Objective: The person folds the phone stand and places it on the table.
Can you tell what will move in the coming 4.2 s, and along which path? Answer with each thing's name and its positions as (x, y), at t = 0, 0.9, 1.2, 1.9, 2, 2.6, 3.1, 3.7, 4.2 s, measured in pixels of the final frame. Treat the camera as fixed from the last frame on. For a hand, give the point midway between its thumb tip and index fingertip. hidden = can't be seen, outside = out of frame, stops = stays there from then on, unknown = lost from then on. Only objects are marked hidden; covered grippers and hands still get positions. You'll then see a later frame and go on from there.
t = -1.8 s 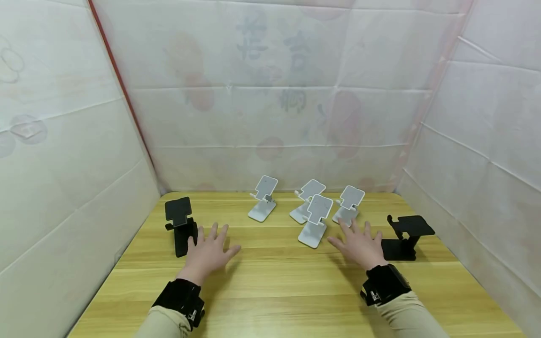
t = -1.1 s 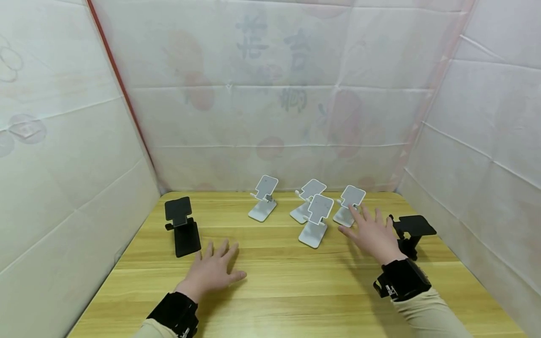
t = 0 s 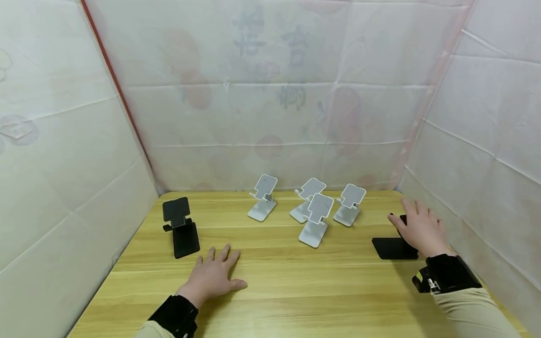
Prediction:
black folding phone stand: (401, 243) (404, 236) (403, 235) (397, 230) (397, 230) (395, 230) (394, 211) (358, 192) (330, 189)
right hand: (396, 208) (424, 223) (424, 222) (420, 218) (414, 222) (402, 227) (407, 211) (374, 197) (341, 194)

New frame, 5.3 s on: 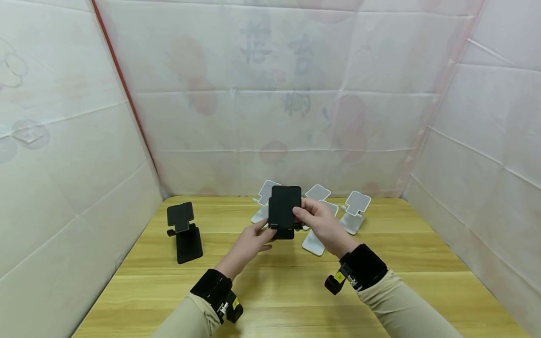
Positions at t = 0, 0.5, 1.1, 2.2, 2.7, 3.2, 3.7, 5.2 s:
black folding phone stand: (284, 212) (280, 214) (274, 222) stops
left hand: (270, 224) (263, 227) (249, 231) (249, 230) (249, 231) (250, 232) (253, 233) (265, 237)
right hand: (290, 213) (288, 217) (288, 232) (292, 239) (291, 241) (290, 239) (290, 233) (301, 214)

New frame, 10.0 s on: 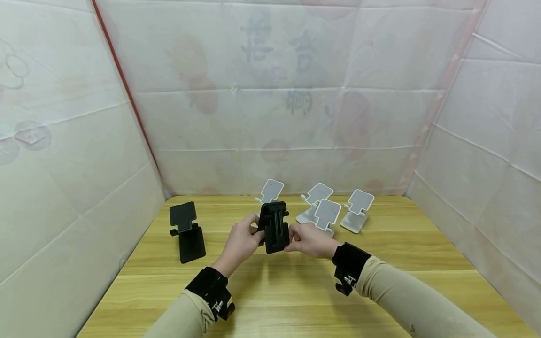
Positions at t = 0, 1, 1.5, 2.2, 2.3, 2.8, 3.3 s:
black folding phone stand: (274, 226) (276, 227) (278, 228) (277, 230) (279, 231) (279, 232) (290, 245)
left hand: (259, 233) (267, 234) (271, 232) (270, 233) (271, 235) (272, 237) (272, 244)
right hand: (284, 249) (285, 248) (285, 248) (284, 233) (284, 235) (285, 239) (299, 249)

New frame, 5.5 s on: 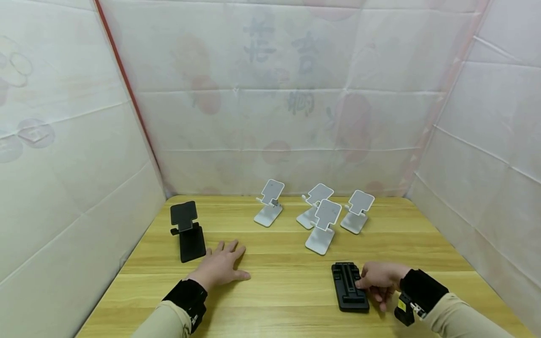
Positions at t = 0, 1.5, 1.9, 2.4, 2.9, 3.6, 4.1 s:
white folding phone stand: (323, 227) (323, 227) (323, 227) (323, 227) (323, 227) (322, 231) (311, 228)
right hand: (359, 295) (342, 238) (330, 228) (330, 227) (330, 227) (328, 227) (319, 226)

